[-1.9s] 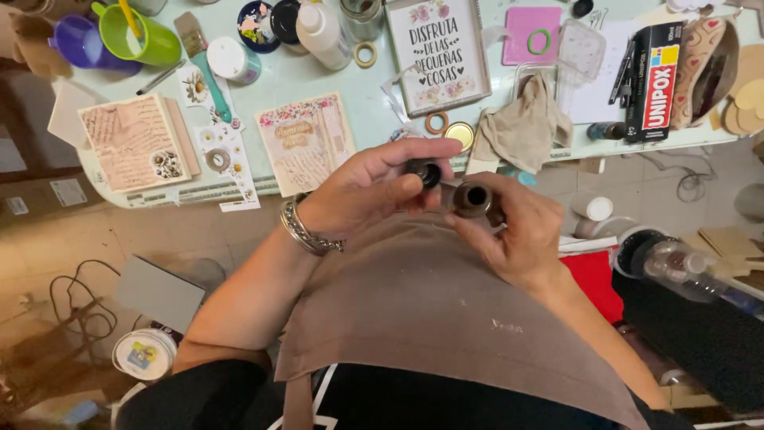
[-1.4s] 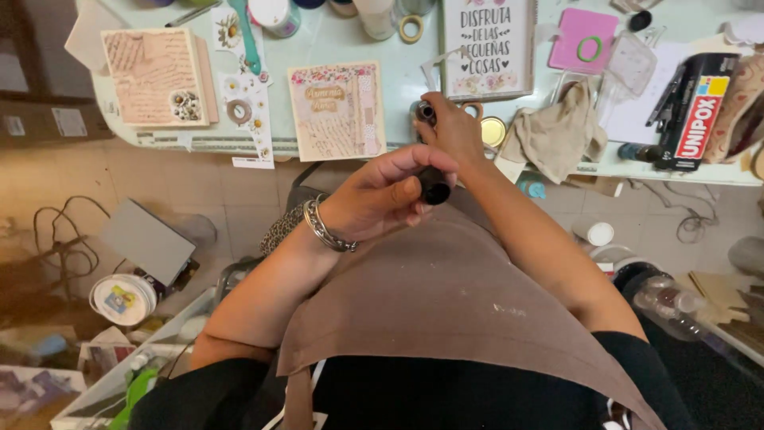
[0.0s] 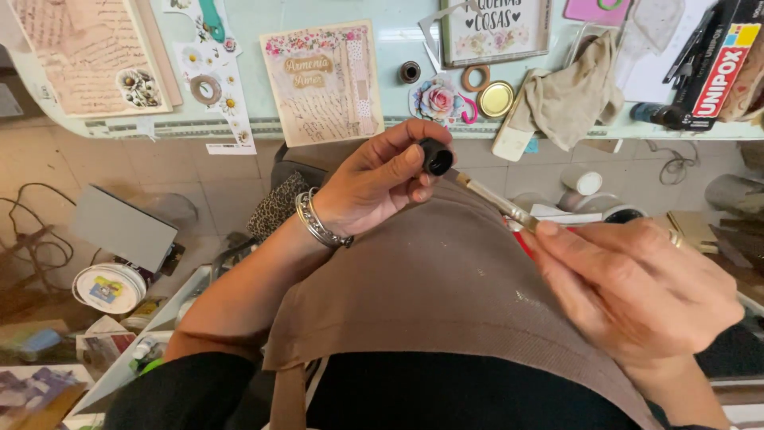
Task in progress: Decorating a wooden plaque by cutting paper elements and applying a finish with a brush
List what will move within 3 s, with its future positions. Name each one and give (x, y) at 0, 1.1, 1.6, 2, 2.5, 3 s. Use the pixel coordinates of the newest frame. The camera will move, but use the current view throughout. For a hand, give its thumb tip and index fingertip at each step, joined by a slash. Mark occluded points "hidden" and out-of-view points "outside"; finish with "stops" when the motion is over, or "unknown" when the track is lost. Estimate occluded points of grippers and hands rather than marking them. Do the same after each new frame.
black bottle cap: (436, 158) (396, 84) (421, 71) (422, 69) (416, 71) (423, 69)
wooden-handled paintbrush: (507, 208) (603, 159) (518, 125) (468, 94) (556, 107) (561, 103)
paper rose cutout: (437, 99) (437, 99) (437, 99) (441, 96) (497, 100) (566, 57)
left hand: (417, 156)/(444, 142) (405, 90)/(398, 72) (430, 78)/(428, 64) (426, 76)/(429, 60) (421, 83)/(425, 59) (425, 79)/(431, 61)
right hand: (529, 232)/(545, 227) (612, 187)/(611, 164) (515, 139)/(510, 140) (445, 112)/(473, 90) (539, 102)/(542, 107) (544, 101)/(565, 102)

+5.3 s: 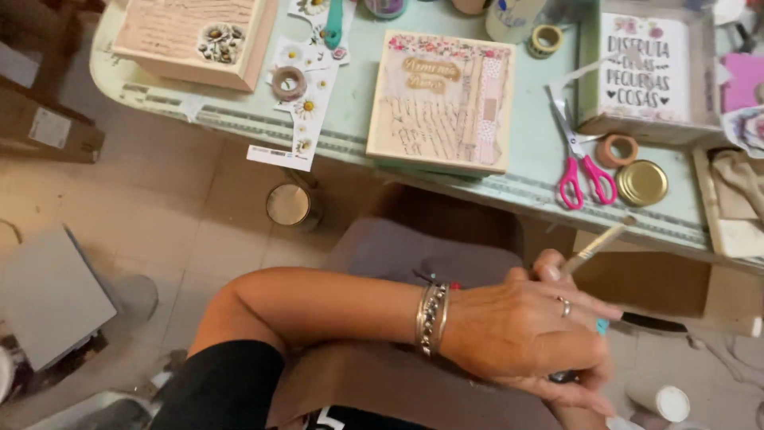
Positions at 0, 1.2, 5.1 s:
small brown paint bottle with blue label: (563, 375) (673, 253) (436, 7)
wooden-handled paintbrush: (590, 250) (708, 207) (664, 177)
pink-handled scissors: (574, 148) (574, 148) (591, 179)
left hand: (593, 411)/(586, 376) (625, 322)/(620, 271) unknown
right hand: (500, 330)/(507, 347) (699, 224)/(675, 232) (616, 182)/(648, 164)

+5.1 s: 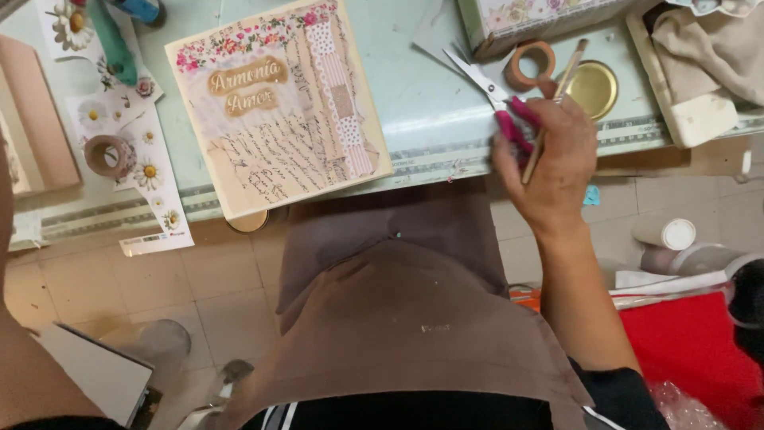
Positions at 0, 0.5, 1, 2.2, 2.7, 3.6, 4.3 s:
wooden-handled paintbrush: (553, 111) (585, 125) (603, 192) (509, 169) (517, 169) (518, 184) (491, 203)
pink-handled scissors: (497, 98) (526, 98) stops
right hand: (501, 130)/(528, 103) (543, 126)/(570, 103) (586, 184)/(594, 179) (491, 164)/(499, 156) (494, 161)/(504, 157) (499, 176)/(510, 174) (481, 192)/(485, 196)

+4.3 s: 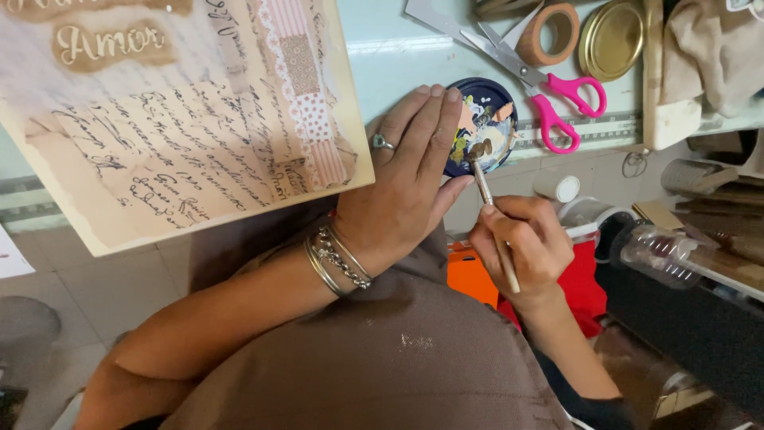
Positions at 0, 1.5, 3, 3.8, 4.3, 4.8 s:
wooden-handled paintbrush: (495, 225) (567, 181) (607, 217) (340, 58) (298, 11) (207, 28)
paint-stained dark blue lid: (477, 127) (475, 130) (466, 104) stops
left hand: (472, 175)/(457, 97) (470, 177)/(455, 99) (364, 316)/(393, 301) (162, 177)/(41, 38) (172, 160)/(56, 32) (171, 161)/(63, 38)
right hand: (482, 207)/(489, 215) (552, 155)/(543, 181) (570, 238)/(538, 200) (289, 101)/outside (240, 37)/(251, 21) (156, 46)/(139, 27)

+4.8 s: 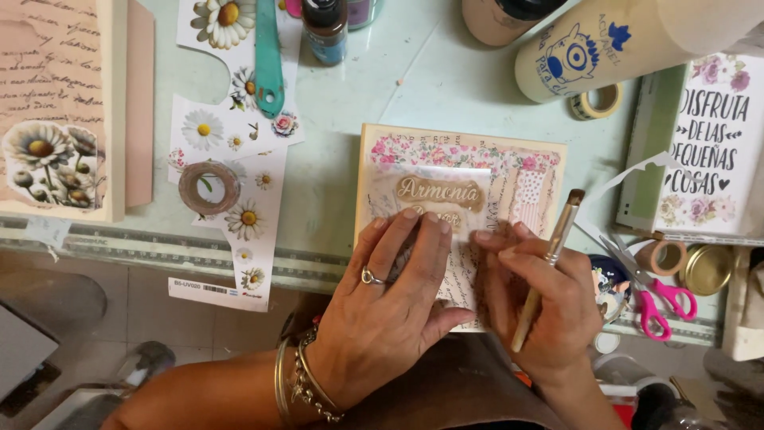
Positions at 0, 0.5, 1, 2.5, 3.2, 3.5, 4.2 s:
wooden-handled paintbrush: (547, 270) (543, 271) (545, 273) (503, 204) (530, 243) (672, 347) outside
left hand: (479, 315)/(446, 236) (475, 316)/(446, 232) (474, 313)/(445, 232) (459, 314)/(431, 234) (457, 311)/(425, 234) (463, 315)/(432, 239) (411, 264)/(449, 265)
right hand: (490, 252)/(513, 260) (485, 258)/(506, 260) (485, 260)/(513, 262) (457, 191)/(462, 183) (518, 233)/(536, 209) (647, 327)/(630, 298) outside

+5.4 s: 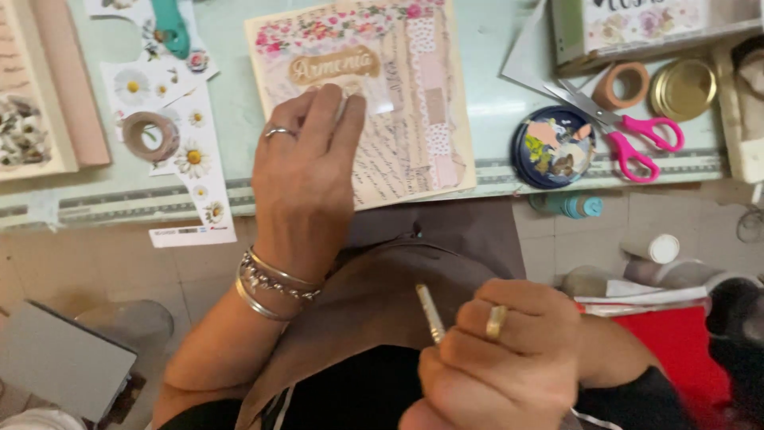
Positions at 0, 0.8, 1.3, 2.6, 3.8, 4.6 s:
wooden-handled paintbrush: (433, 322) (426, 376) (428, 369) stops
right hand: (407, 426)/(443, 360) (461, 379)/(493, 397) (450, 374)/(486, 398) (449, 371)/(513, 404) (456, 375)/(514, 411) (456, 386)/(509, 408)

